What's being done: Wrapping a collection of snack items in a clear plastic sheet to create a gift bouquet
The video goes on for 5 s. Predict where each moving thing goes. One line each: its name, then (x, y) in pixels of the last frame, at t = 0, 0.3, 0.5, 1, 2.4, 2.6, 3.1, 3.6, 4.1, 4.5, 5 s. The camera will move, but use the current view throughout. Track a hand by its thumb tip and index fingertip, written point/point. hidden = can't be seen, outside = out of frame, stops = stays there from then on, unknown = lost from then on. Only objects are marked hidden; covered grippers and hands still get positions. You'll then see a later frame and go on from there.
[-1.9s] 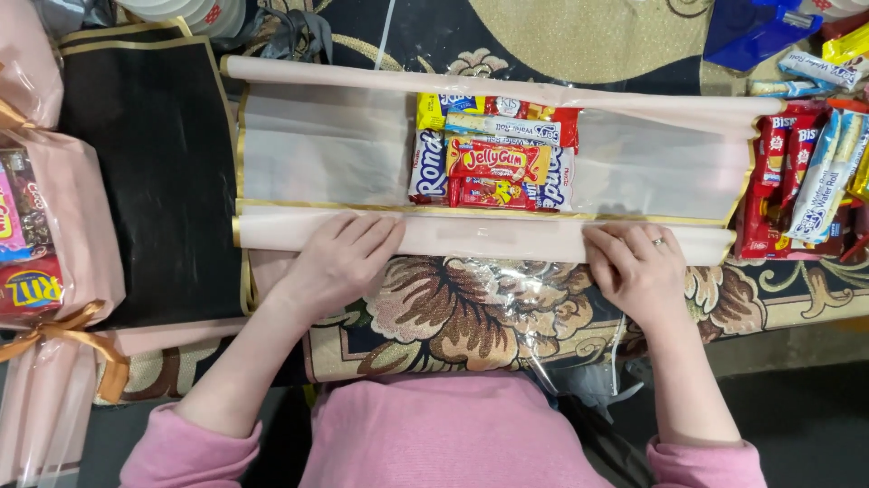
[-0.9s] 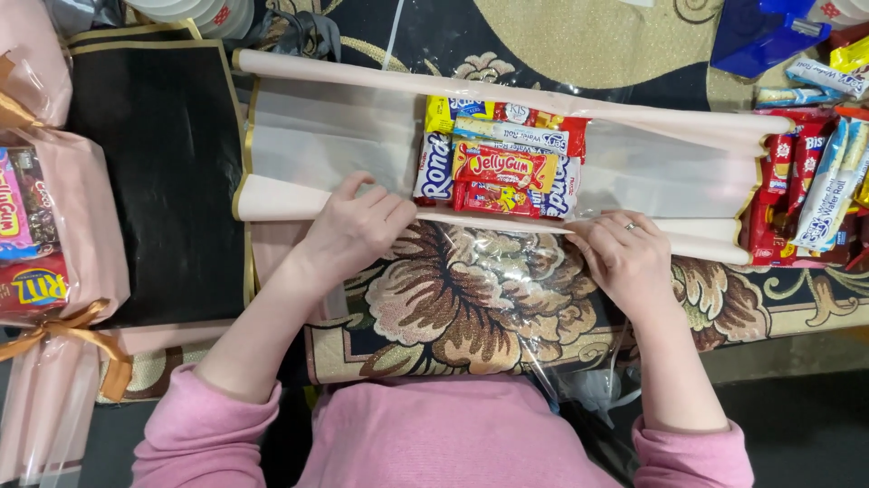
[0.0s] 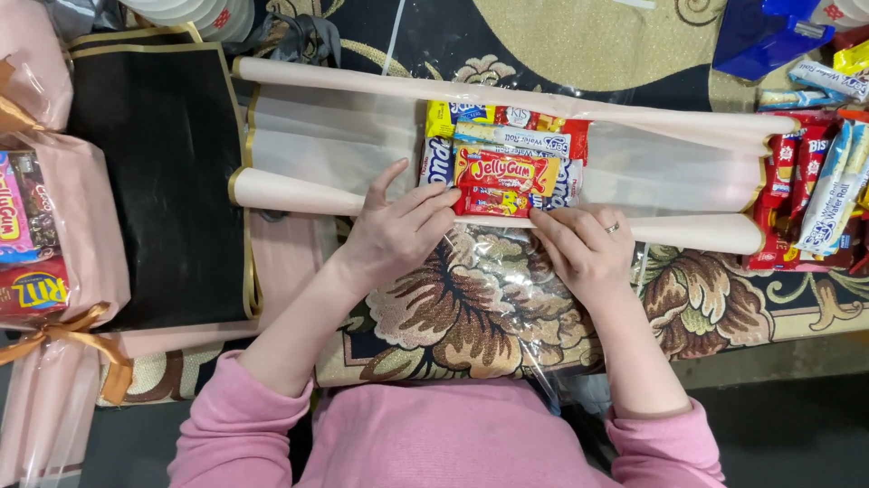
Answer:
left hand: (457, 212)/(449, 217) (470, 213)/(469, 205) (480, 212)/(476, 201) (487, 197)/(477, 205) (500, 227)/(514, 205) (520, 237)/(531, 204) (532, 259)/(544, 205) (535, 266)/(544, 202) stops
right hand: (539, 221)/(535, 214) (536, 218)/(535, 214) (534, 215)/(537, 214) (584, 203)/(594, 202) (530, 209)/(522, 203) (553, 206)/(546, 200) (586, 200)/(599, 206) (829, 41)/(822, 27) (824, 8)/(852, 25) (796, 51)/(791, 63) (809, 62)/(802, 67)

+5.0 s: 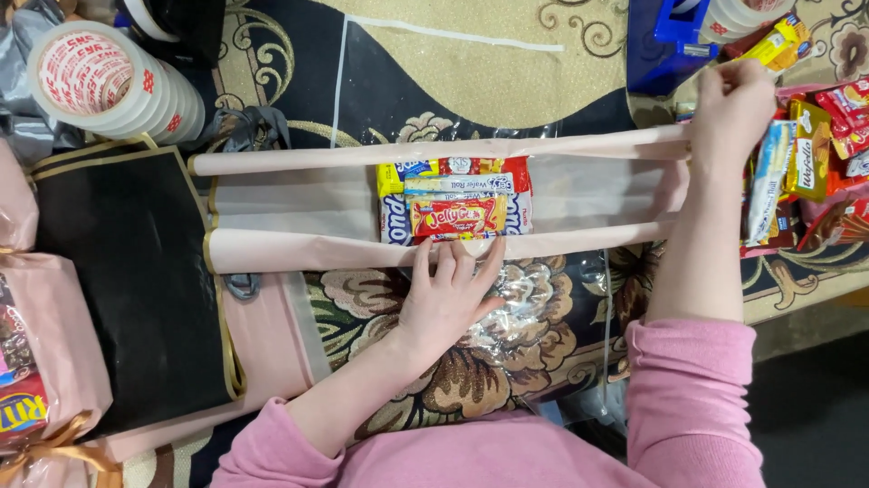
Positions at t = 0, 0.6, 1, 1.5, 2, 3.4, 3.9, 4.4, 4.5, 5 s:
left hand: (504, 300)/(500, 239) (505, 300)/(498, 245) (505, 301)/(496, 245) (504, 299)/(496, 245) (505, 300)/(498, 239) (493, 295)/(465, 254) (449, 286)/(448, 253) (392, 240)/(371, 222) (404, 246)/(386, 230) (401, 250)/(391, 234)
right hand: (709, 78)/(704, 83) (532, 228)/(522, 234) (525, 228)/(515, 230) (514, 234)/(537, 218) (698, 88)/(688, 81) (699, 74)/(706, 78) (502, 217)/(501, 226) (469, 228)/(469, 230) (482, 224)/(481, 227) (424, 257)/(422, 258)

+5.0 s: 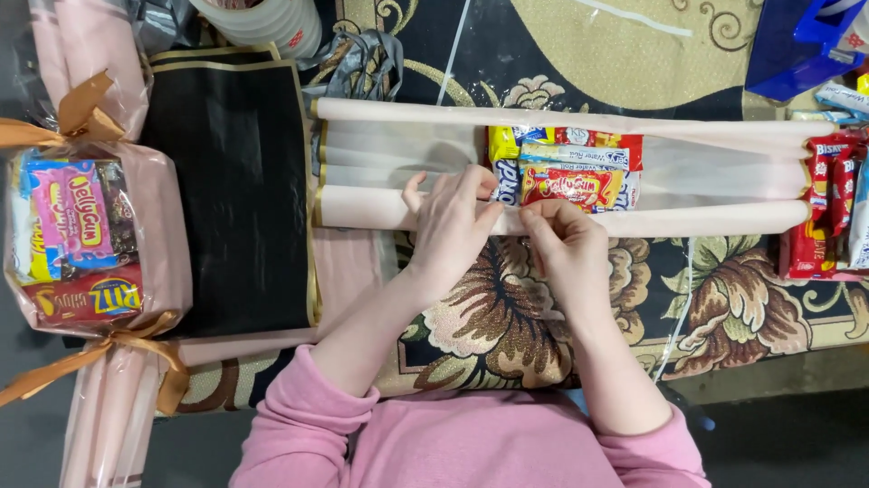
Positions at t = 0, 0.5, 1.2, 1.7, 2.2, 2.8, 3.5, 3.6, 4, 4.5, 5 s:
left hand: (497, 207)/(492, 188) (496, 206)/(494, 189) (541, 237)/(550, 213) (577, 259)/(576, 215) (580, 270)/(586, 215) (577, 264)/(585, 214) (576, 262)/(570, 212) (563, 258)/(568, 216) (546, 250)/(573, 216) (551, 246)/(580, 208) (549, 247)/(576, 209)
right hand: (527, 215)/(523, 217) (518, 213)/(530, 203) (722, 187)/(715, 172) (859, 71)/(850, 54) (849, 39)/(852, 50) (826, 73)/(814, 84) (684, 171)/(679, 171) (620, 207)/(618, 201) (585, 217)/(598, 200) (610, 223)/(598, 208) (628, 235)/(608, 210)

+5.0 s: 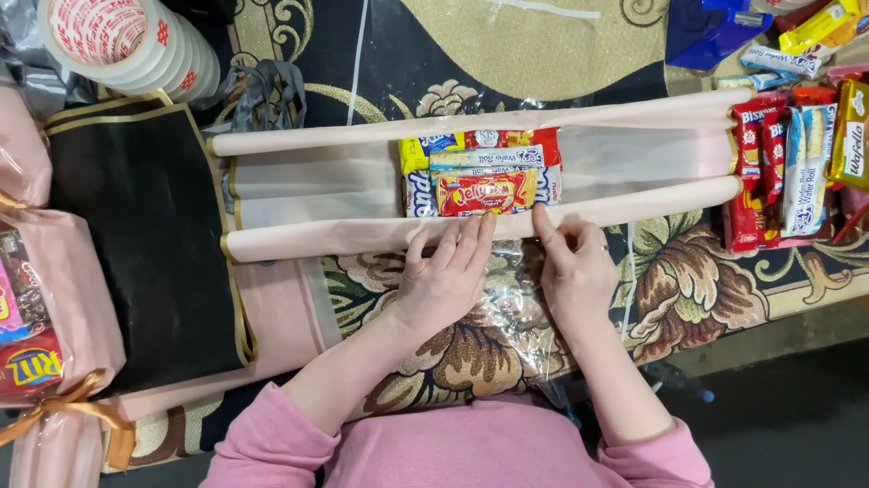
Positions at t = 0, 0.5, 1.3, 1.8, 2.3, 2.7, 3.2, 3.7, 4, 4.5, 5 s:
snack bundle in pink wrapping paper: (481, 176) (480, 177) (480, 174) (487, 198) (495, 199) (495, 199) (495, 199) (495, 199) (495, 199) (495, 199) (490, 194)
clear plastic sheet with white border: (508, 258) (508, 258) (497, 205) (574, 57) (585, 88) (401, 121) (449, 106) (442, 114) (465, 129) (477, 185) (490, 182)
left hand: (476, 258)/(494, 218) (480, 253)/(507, 228) (516, 248)/(563, 120) (512, 242)/(574, 161) (363, 287)/(420, 61) (280, 212)/(264, 167) (223, 228)/(201, 199) (225, 218)/(163, 157) (193, 217)/(201, 179) (245, 274)/(263, 264) (444, 344)/(423, 265)
right hand: (558, 234)/(534, 211) (619, 229)/(644, 214) (574, 100)/(586, 100) outside (543, 219)/(518, 211) (453, 249)/(446, 233) (586, 154)/(583, 135) (625, 194)/(607, 134) (703, 133)/(669, 124) (689, 309)/(657, 289) (560, 175)/(533, 144)

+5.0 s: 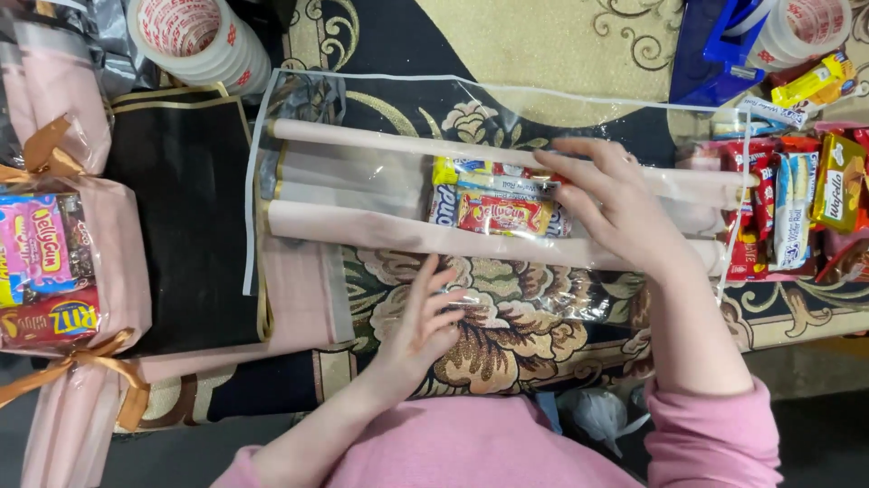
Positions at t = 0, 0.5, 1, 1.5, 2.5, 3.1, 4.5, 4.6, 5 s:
snack bundle in pink wrapping paper: (500, 201) (498, 202) (477, 145) (513, 147) (527, 147) (532, 153) (515, 158) (520, 153) (525, 150)
clear plastic sheet with white border: (500, 192) (492, 194) (482, 171) (510, 164) (523, 167) (526, 170) (512, 174) (516, 172) (521, 168)
left hand: (448, 327)/(434, 258) (458, 259)/(457, 239) (402, 175)/(402, 150) (417, 123)/(482, 120) (456, 136)/(474, 111) (460, 133)/(493, 152) (439, 129)/(445, 100) (416, 118)/(436, 88) (464, 139)/(469, 108)
right hand: (563, 187)/(541, 158) (507, 135)/(494, 144) (540, 108)/(511, 93) (567, 133)/(522, 134) (617, 132)/(531, 113) (618, 144)/(530, 124) (594, 137)/(512, 129) (598, 131)/(513, 120) (613, 129)/(516, 112)

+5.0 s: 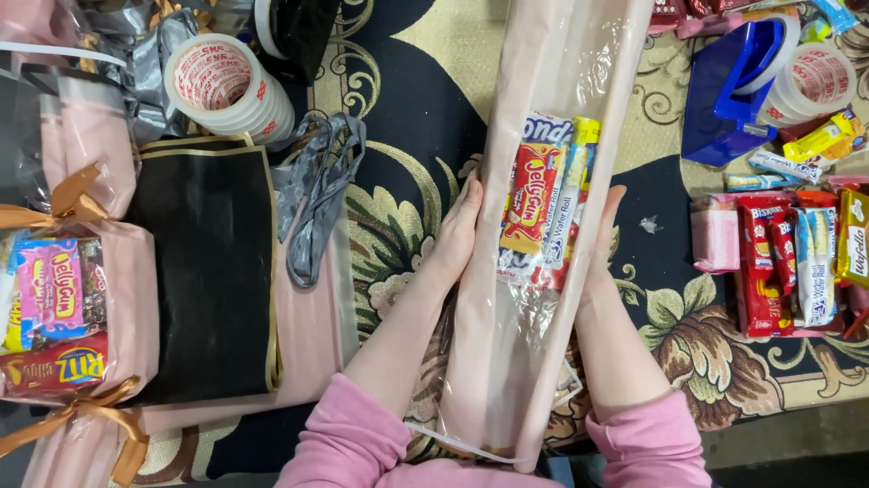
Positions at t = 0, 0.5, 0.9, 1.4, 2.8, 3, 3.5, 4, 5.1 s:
snack bundle in pink wrapping paper: (540, 202) (543, 206) (543, 204) (685, 167) (491, 287) (491, 287) (491, 293) (498, 282) (478, 260)
clear plastic sheet with white border: (536, 220) (539, 219) (539, 219) (677, 194) (479, 300) (481, 305) (470, 306) (479, 296) (462, 285)
left hand: (480, 191)/(484, 160) (485, 196)/(495, 165) (482, 193)/(497, 162) (538, 222)/(558, 169) (405, 194)/(422, 208) (395, 187)/(413, 204) (382, 223)/(416, 204) (508, 317)/(543, 304) (470, 361)/(476, 348)
right hand: (630, 185)/(531, 165) (631, 188)/(538, 172) (628, 183)/(537, 175) (853, 159)/(716, 257) (606, 248)/(613, 245) (653, 247)/(652, 249) (651, 309)/(634, 291) (593, 271)/(575, 262) (514, 321)/(490, 261)

